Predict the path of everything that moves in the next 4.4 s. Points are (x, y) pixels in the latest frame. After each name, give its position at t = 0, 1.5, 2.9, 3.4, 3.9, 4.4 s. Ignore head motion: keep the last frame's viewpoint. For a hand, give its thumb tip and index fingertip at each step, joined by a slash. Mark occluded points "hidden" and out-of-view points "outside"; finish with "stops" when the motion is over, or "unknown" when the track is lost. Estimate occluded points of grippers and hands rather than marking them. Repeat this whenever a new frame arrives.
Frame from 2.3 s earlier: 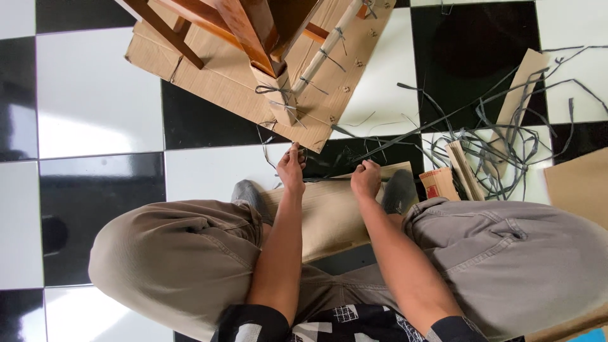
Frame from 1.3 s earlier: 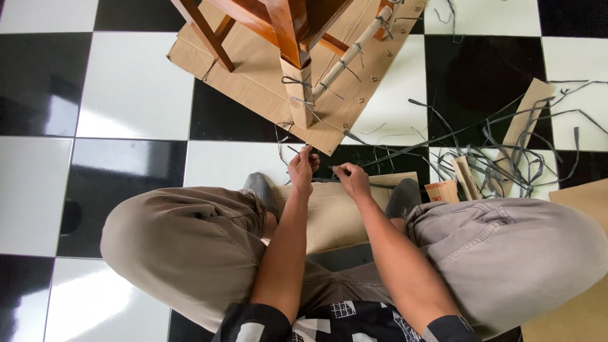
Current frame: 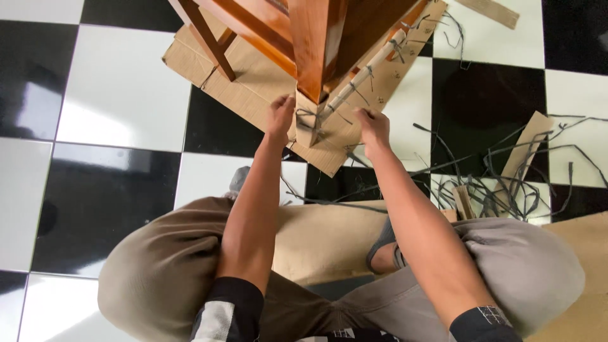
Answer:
short grey plastic string: (325, 110) (318, 146) (320, 148) (316, 141) (320, 143) (321, 145)
left hand: (296, 96)/(298, 97) (314, 152)/(313, 152) (327, 160)/(325, 160) (318, 161)/(318, 158) (319, 155)/(318, 157) (321, 154)/(320, 157)
right hand: (356, 109)/(358, 118) (324, 162)/(325, 167) (320, 151)/(319, 146) (317, 155)/(309, 152) (328, 159)/(315, 148) (325, 155)/(323, 155)

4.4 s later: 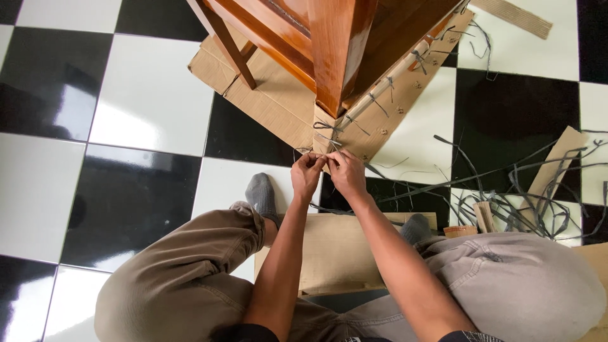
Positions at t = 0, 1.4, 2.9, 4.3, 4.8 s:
left hand: (325, 157)/(323, 160) (327, 166)/(320, 150) (308, 150)/(306, 152) (337, 164)/(335, 166) (331, 162)/(329, 165)
right hand: (329, 158)/(327, 158) (332, 162)/(325, 158) (349, 151)/(353, 152) (329, 154)/(333, 151) (328, 149)/(326, 144)

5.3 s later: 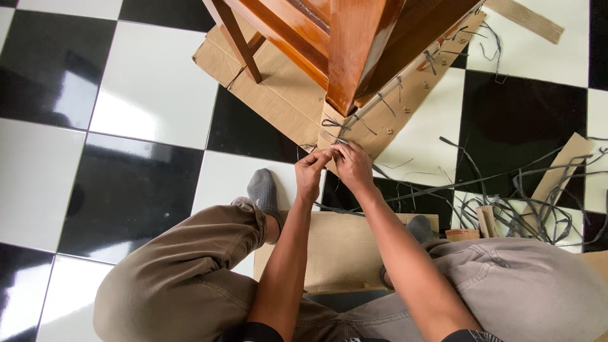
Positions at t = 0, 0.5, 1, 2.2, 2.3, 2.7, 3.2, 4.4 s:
short grey plastic string: (333, 145) (333, 145) (332, 145) (332, 144) (332, 144) (332, 148) (330, 156) (304, 153)
left hand: (331, 152)/(330, 155) (329, 150)/(329, 153) (326, 150)/(330, 153) (329, 154)/(329, 150) (328, 155)/(328, 151) (321, 149)/(322, 147) (316, 153)/(317, 150) (339, 212)/(340, 210)
right hand: (333, 152)/(330, 148) (335, 152)/(331, 149) (334, 150)/(334, 147) (333, 153)/(331, 149) (333, 153)/(331, 150) (340, 154)/(343, 150) (335, 174)/(338, 173) (382, 208)/(383, 207)

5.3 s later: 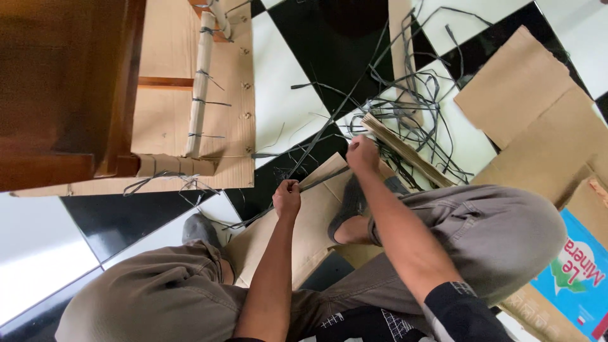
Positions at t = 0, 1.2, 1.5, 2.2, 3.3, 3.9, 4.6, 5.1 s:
grey plastic string with frayed end: hidden hidden (398, 171) (351, 100) (304, 131) (297, 136) (275, 137) (271, 137)
left hand: (296, 185)/(297, 183) (310, 183)/(311, 182) (309, 184)/(310, 183) (304, 179)/(305, 177) (281, 180)/(284, 179) (305, 142)/(303, 140) (244, 134)/(255, 129) (228, 150)/(231, 147)
right hand: (353, 145)/(353, 146) (385, 177)/(412, 181) (381, 176)/(397, 174) (353, 87)/(353, 90) (325, 126)/(324, 125) (286, 120)/(288, 118) (293, 129)/(300, 138) (310, 124)/(314, 127)

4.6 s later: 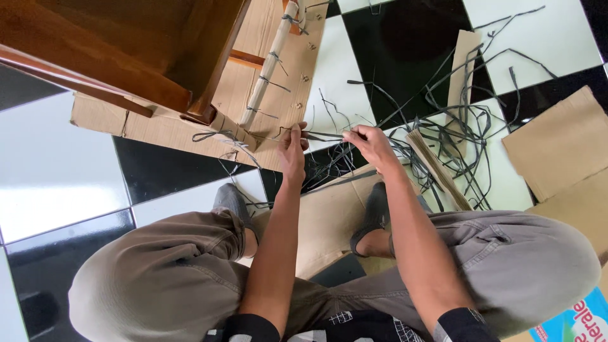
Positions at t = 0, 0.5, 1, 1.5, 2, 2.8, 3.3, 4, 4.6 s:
grey plastic string with frayed end: (323, 136) (314, 136) (282, 149) (272, 143) (255, 135) (248, 147) (251, 152) (260, 150) (261, 154)
left hand: (295, 126)/(305, 124) (274, 138)/(277, 136) (281, 150)/(280, 149) (236, 151)/(238, 153) (231, 146)/(232, 135) (235, 155)/(233, 159) (251, 156)/(250, 159) (264, 154)/(263, 156) (266, 161)/(267, 163)
right hand: (343, 132)/(346, 142) (354, 132)/(356, 136) (283, 152)/(286, 155) (297, 141)/(298, 145) (265, 129)/(267, 132) (263, 142)/(266, 148) (260, 158)/(264, 161) (263, 166)/(263, 167) (261, 160)/(261, 157)

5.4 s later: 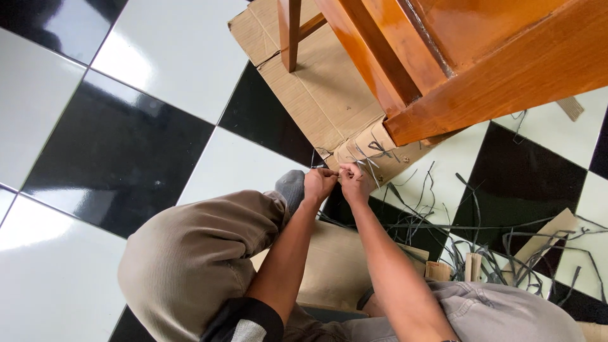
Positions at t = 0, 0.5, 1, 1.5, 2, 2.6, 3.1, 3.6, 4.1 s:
left hand: (335, 179)/(336, 176) (337, 171)/(337, 168) (336, 165)/(340, 165) (340, 175)/(342, 168) (333, 167)/(334, 167) (327, 157)/(328, 159) (345, 175)/(344, 173) (348, 175)/(345, 177) (342, 179)/(344, 174)
right hand: (342, 171)/(340, 167) (342, 173)/(343, 169) (340, 169)/(343, 168) (345, 173)/(342, 170) (353, 171)/(353, 170) (355, 169)/(357, 172) (344, 178)/(341, 182) (346, 168)/(349, 168) (349, 169)/(347, 166)

